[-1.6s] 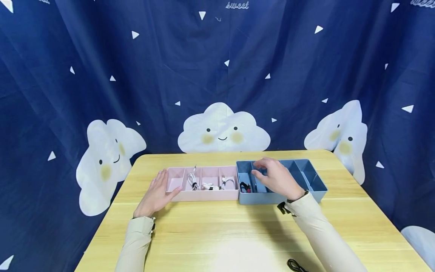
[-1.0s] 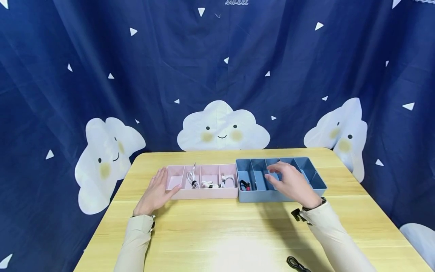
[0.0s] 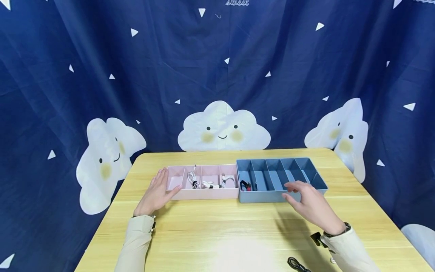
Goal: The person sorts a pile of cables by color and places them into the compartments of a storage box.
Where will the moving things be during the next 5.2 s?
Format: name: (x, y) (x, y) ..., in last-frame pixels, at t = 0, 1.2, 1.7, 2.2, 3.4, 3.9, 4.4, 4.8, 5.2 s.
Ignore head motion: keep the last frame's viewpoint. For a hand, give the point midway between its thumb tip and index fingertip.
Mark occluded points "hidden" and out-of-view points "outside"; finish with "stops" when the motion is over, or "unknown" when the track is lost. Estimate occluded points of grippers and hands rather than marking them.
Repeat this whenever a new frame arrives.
coiled black cable: (300, 267) (300, 267) (300, 267) (300, 268) (299, 267) (299, 261) (301, 256) (302, 252) (303, 247)
right hand: (283, 191) (291, 228) (293, 247) (292, 261) outside (298, 270) (301, 265) (301, 260) (302, 254)

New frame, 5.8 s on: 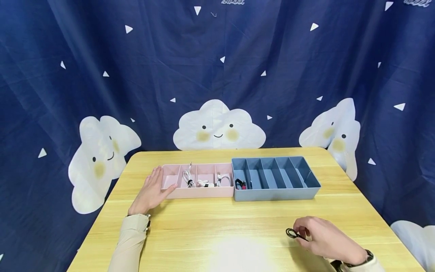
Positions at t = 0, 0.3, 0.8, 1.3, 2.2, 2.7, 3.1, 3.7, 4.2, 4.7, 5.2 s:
coiled black cable: (296, 235) (296, 231) (294, 222) (294, 212) (292, 199) (288, 192) (286, 187) (283, 181) (279, 177) (276, 174) (272, 171)
right hand: (295, 241) (295, 237) (294, 227) (294, 218) (291, 204) (287, 198) (284, 192) (283, 187) (279, 182) (276, 178) (273, 176)

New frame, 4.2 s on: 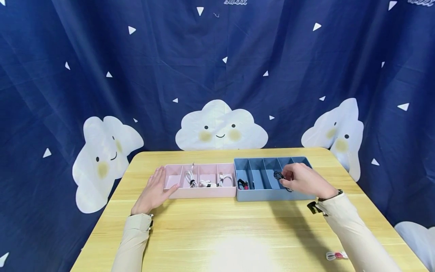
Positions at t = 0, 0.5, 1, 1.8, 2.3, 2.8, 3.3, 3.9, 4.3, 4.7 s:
coiled black cable: (281, 178) (278, 175) (274, 171) (271, 170) (268, 169) (265, 169) (264, 170) stops
right hand: (282, 182) (278, 179) (275, 176) (271, 174) (267, 173) (265, 172) (263, 173) stops

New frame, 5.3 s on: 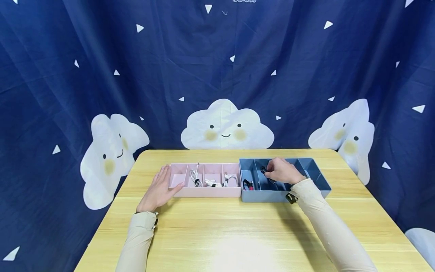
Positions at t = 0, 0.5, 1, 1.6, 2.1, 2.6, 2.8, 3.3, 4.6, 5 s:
coiled black cable: (266, 173) (265, 173) (266, 174) (265, 182) stops
right hand: (265, 176) (264, 176) (264, 176) (264, 175) (265, 175) (269, 176) (272, 175) (279, 180) (310, 204) (318, 214)

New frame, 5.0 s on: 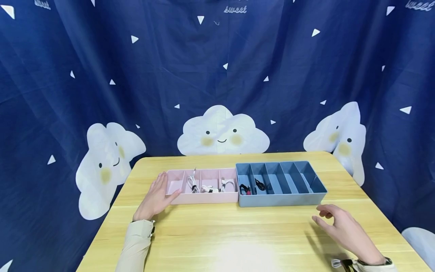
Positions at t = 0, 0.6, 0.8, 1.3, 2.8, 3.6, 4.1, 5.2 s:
white cable with red tie: (341, 263) (341, 263) (341, 263) (341, 263) (341, 263) (345, 260) (343, 257) (334, 246)
right hand: (315, 216) (324, 224) (328, 228) (334, 242) (346, 262) (344, 269) (342, 266) (333, 255)

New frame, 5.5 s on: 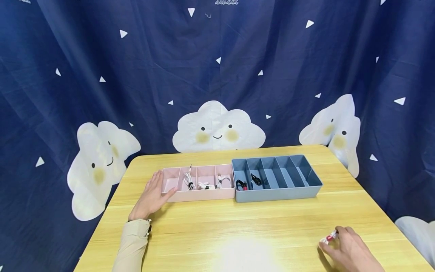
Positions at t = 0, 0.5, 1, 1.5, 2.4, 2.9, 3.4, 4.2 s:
white cable with red tie: (330, 237) (324, 231) (319, 224) (312, 216) (297, 203) (291, 198) (281, 192) (266, 185)
right hand: (329, 243) (321, 236) (316, 230) (310, 223) (296, 208) (290, 203) (279, 196) (264, 186)

